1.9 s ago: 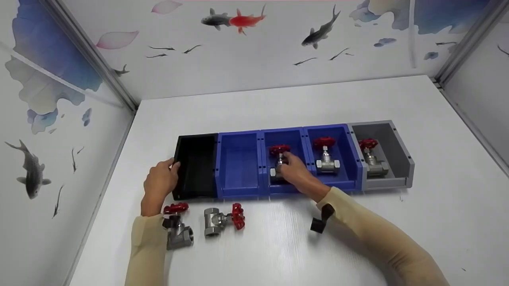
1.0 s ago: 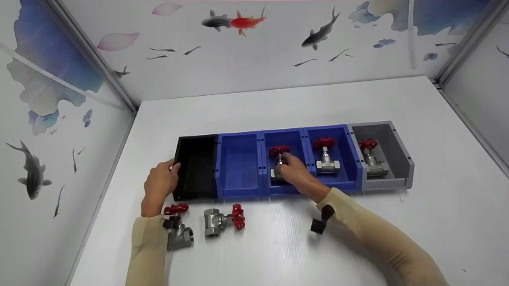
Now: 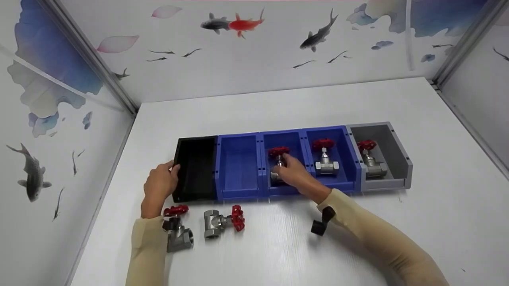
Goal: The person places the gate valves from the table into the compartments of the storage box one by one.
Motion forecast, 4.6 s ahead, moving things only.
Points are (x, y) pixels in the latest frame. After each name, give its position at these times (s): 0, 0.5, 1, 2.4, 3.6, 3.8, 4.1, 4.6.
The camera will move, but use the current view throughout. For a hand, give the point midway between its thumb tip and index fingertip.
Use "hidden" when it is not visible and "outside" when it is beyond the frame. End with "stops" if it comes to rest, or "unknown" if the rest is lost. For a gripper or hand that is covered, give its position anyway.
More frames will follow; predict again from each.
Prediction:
right hand: (282, 161) (282, 162) (283, 165) (332, 163) (398, 146) (402, 147) stops

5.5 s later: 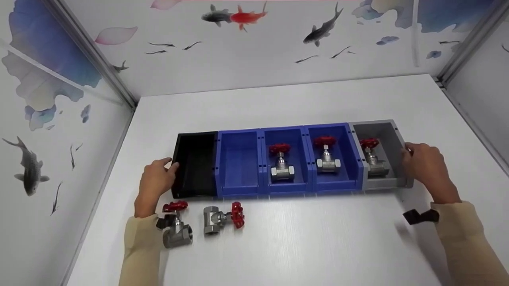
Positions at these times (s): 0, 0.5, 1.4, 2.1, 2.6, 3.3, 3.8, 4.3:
left hand: (179, 162) (179, 170) (203, 189) (224, 203) (230, 213) (228, 222) (230, 221) (232, 219)

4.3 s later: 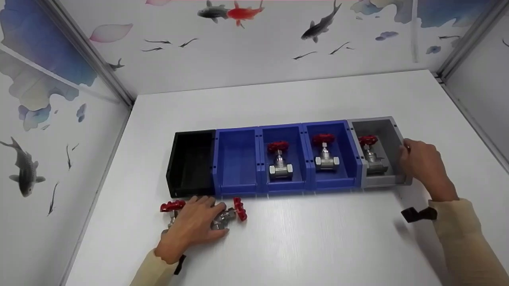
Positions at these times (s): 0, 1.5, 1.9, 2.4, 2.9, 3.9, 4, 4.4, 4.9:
steel gate valve with red handwheel: (225, 216) (227, 215) (227, 214) (227, 214) (228, 215) (226, 211) (225, 208) (225, 196) (225, 182)
left hand: (231, 218) (232, 216) (233, 219) (234, 220) (236, 215) (235, 209) (235, 206) (234, 192) (232, 180)

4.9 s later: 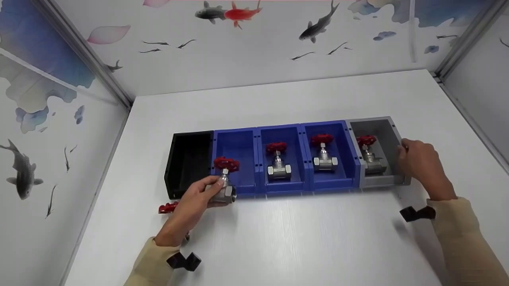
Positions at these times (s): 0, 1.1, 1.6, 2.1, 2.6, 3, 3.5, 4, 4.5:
steel gate valve with red handwheel: (224, 184) (228, 162) (229, 157) (232, 154) (234, 153) (236, 151) (238, 151) (239, 153) (241, 155)
left hand: (230, 181) (235, 162) (235, 156) (238, 153) (240, 152) (241, 150) (243, 150) (244, 151) (247, 154)

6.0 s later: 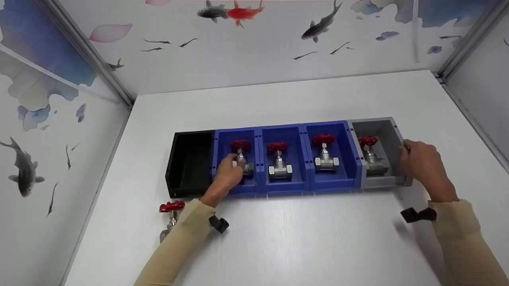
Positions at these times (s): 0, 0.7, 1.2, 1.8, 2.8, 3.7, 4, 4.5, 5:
left hand: (246, 158) (246, 158) (245, 158) (245, 158) (245, 157) (246, 157) (246, 160) (235, 173) (223, 180)

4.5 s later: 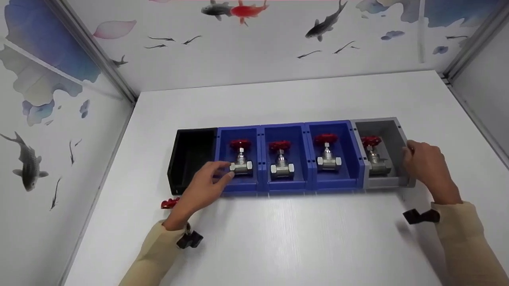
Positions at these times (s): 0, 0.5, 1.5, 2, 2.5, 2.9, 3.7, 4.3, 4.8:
left hand: (237, 171) (225, 178) (194, 189) (192, 189) (189, 190) (178, 191) (168, 208) (168, 208) (179, 213)

